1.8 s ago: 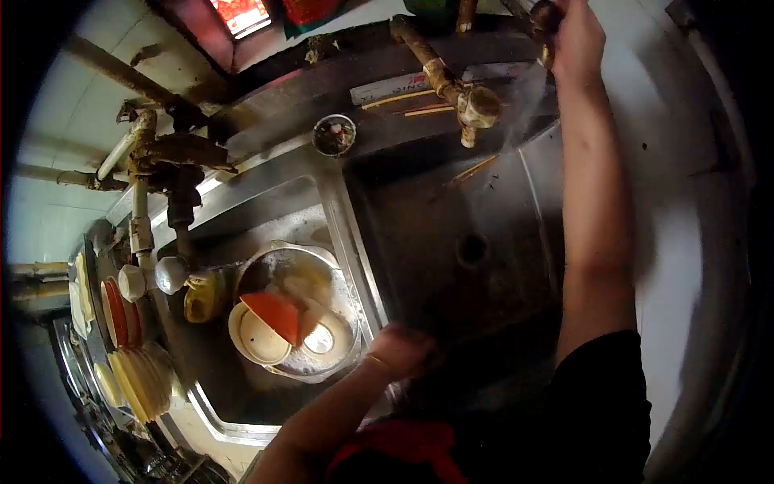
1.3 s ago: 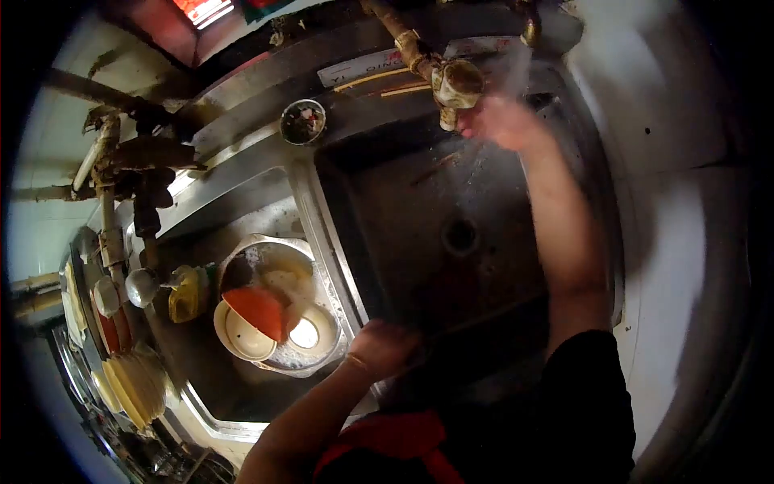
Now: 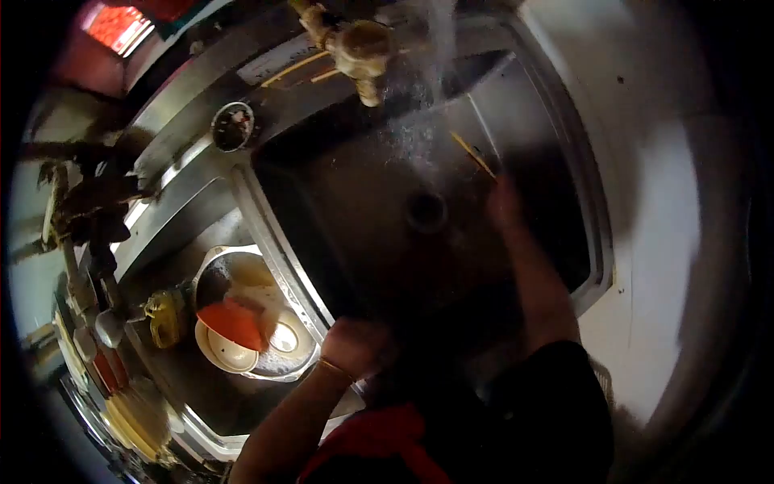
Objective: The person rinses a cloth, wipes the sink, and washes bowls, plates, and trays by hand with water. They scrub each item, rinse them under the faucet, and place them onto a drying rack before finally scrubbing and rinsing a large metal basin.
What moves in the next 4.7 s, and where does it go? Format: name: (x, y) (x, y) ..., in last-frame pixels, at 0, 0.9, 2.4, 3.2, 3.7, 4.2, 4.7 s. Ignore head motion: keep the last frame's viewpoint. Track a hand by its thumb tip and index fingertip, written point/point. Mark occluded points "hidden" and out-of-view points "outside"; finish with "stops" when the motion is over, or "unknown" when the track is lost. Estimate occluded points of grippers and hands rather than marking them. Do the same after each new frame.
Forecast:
red cloth: hidden (415, 278) (396, 155) (402, 176) (361, 165) (415, 235) (401, 141)
wooden chopsticks: (472, 155) (296, 100) stops
left hand: (394, 349)/(382, 340) (389, 351)/(381, 339) (391, 350)/(383, 333) (318, 335)/(312, 297) (420, 125)/(460, 146) (377, 122)/(388, 127) (401, 114)/(415, 111)
right hand: (489, 194)/(488, 183) (393, 142)/(392, 131) (402, 140)/(410, 139) (418, 125)/(417, 112) (422, 154)/(418, 134) (466, 290)/(460, 289) (418, 137)/(417, 116)

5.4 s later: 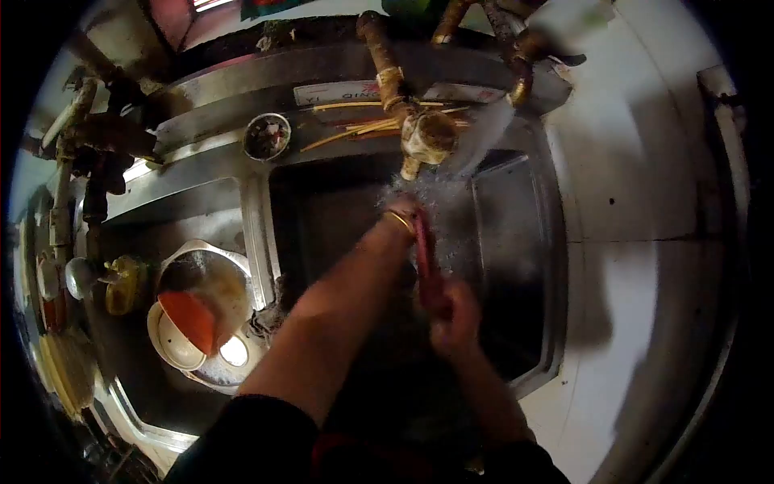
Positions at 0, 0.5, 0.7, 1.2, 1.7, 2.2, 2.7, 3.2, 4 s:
red cloth: (426, 260) (444, 219) (435, 208) (449, 224) (453, 228) (449, 199) (461, 218) (468, 251) (533, 230)
left hand: (418, 193)/(426, 200) (442, 195)/(465, 207) (418, 190)/(438, 212) (442, 197)/(447, 189) (450, 227)/(449, 217) (422, 208)/(433, 186) (464, 178)/(455, 172) (466, 249)/(471, 233) (490, 335)/(499, 281)
right hand: (434, 299)/(443, 279) (463, 193)/(442, 184) (466, 179)/(450, 170) (440, 212)/(454, 205) (456, 179)/(437, 168) (442, 198)/(445, 187) (460, 204)/(458, 195) (461, 182)/(439, 184) (569, 308)/(581, 198)

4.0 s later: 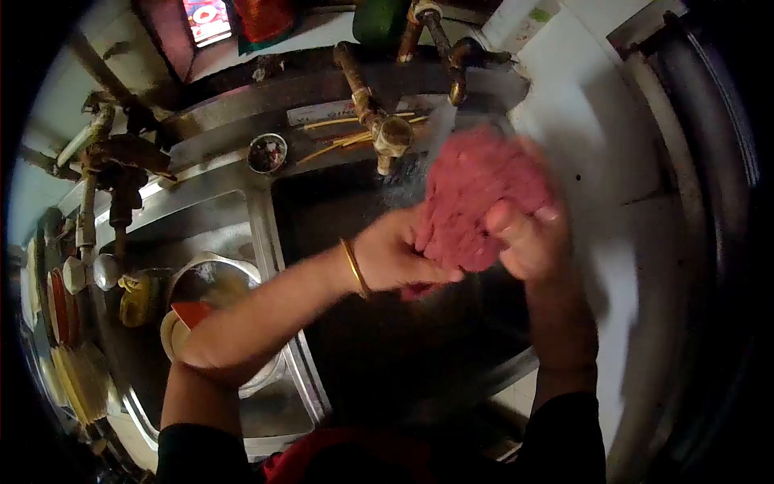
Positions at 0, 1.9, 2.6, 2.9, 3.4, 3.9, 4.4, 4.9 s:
red cloth: (478, 194) (376, 151) stops
metal drain strainer: hidden (400, 272) (443, 195) (443, 195) (444, 192) (423, 262) (259, 369) (45, 264)
left hand: (454, 278)/(459, 239) (307, 310)/(303, 305) (307, 310)/(304, 305) (310, 307)/(307, 302) (308, 309)/(303, 306) (306, 314)/(298, 308) (222, 391)/(196, 357) (144, 436)/(125, 420)
right hand: (483, 219)/(486, 151) (398, 287)/(397, 284) (443, 285)/(461, 277) (420, 275)/(441, 271) (437, 213)/(443, 202) (435, 267)/(437, 263) (298, 385)/(288, 382) (46, 259)/(52, 264)

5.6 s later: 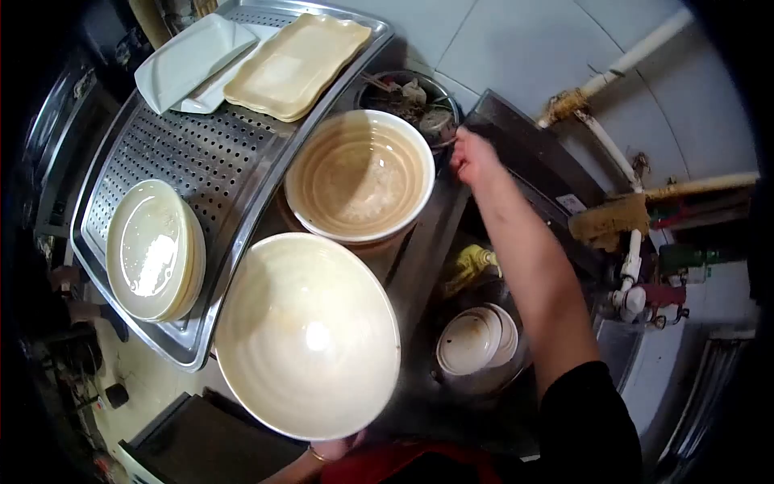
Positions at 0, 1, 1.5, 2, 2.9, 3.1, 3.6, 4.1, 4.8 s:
metal drain strainer: (440, 126) (599, 380) (561, 356) stops
gray scrubbing rag: (570, 357) (570, 357) (570, 357) (570, 357) (570, 357) (570, 357) (570, 346) (564, 352) (437, 446)
left hand: (363, 429)/(362, 404) (476, 441)/(467, 421) (480, 432)/(470, 414) (480, 431)/(464, 414) (477, 430)/(462, 422) (475, 432)/(460, 425) (480, 432)/(469, 428) (475, 435)/(466, 431) (450, 477)/(446, 461)
right hand: (455, 127)/(458, 135) (600, 381)/(596, 383) (558, 365)/(555, 366) (562, 353)/(574, 350) (553, 376)/(545, 378) (539, 394)/(536, 390) (585, 348)/(589, 343) (574, 366)/(577, 358) (455, 467)/(453, 459)

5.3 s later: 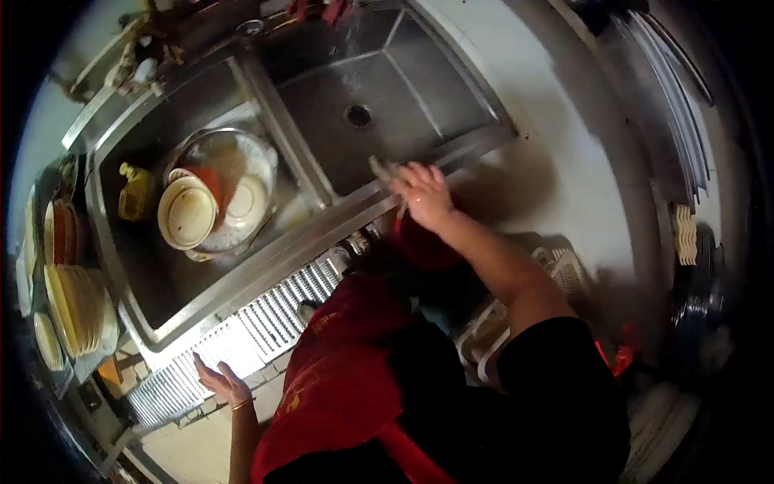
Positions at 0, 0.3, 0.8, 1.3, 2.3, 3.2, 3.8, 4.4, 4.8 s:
gray scrubbing rag: (387, 174) (493, 128) (433, 39) (388, 33) (386, 84) (340, 88) (343, 132) (350, 201) (405, 159)
left hand: (219, 363)/(195, 354) (261, 262)/(229, 236) (294, 114)/(287, 88) (293, 113)/(290, 96) (294, 116)/(293, 104) stops
right hand: (407, 195)/(397, 181) (482, 136)/(489, 129) (421, 47)/(429, 32) (387, 44)/(380, 32) (378, 84)/(378, 83) (326, 89)/(327, 86) (317, 183)/(311, 190) (352, 183)/(347, 188) (407, 148)/(407, 148)

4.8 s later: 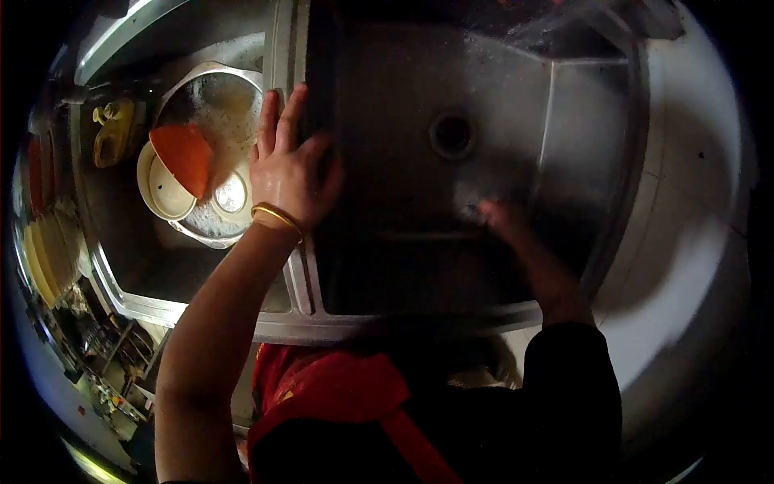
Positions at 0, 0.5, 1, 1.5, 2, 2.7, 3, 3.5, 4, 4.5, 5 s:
gray scrubbing rag: (474, 212) (502, 153) hidden (693, 48) (294, 265) (134, 139) (130, 125) (155, 151) (227, 147) (192, 144) (161, 142)
orange bowl with cream interior: (164, 185) (164, 185) (164, 185) (164, 185) (164, 181) (164, 185) (164, 185) (167, 177) (249, 119) (190, 118) (193, 136)
orange ribbed bowl: (184, 155) (184, 155) (184, 155) (184, 155) (184, 155) (184, 155) (184, 155) (184, 155) (253, 139) (200, 129) (200, 129)
left hand: (327, 157)/(329, 140) (321, 156)/(321, 148) (320, 169)/(317, 154) (320, 179)/(318, 156) (149, 247)/(143, 225) (112, 86)/(123, 81) (112, 87)/(124, 91) (91, 151)/(77, 129) (175, 192)/(174, 165) (153, 126)/(161, 111) (142, 144)/(170, 135)
right hand: (484, 212)/(485, 209) (500, 136)/(501, 132) unknown

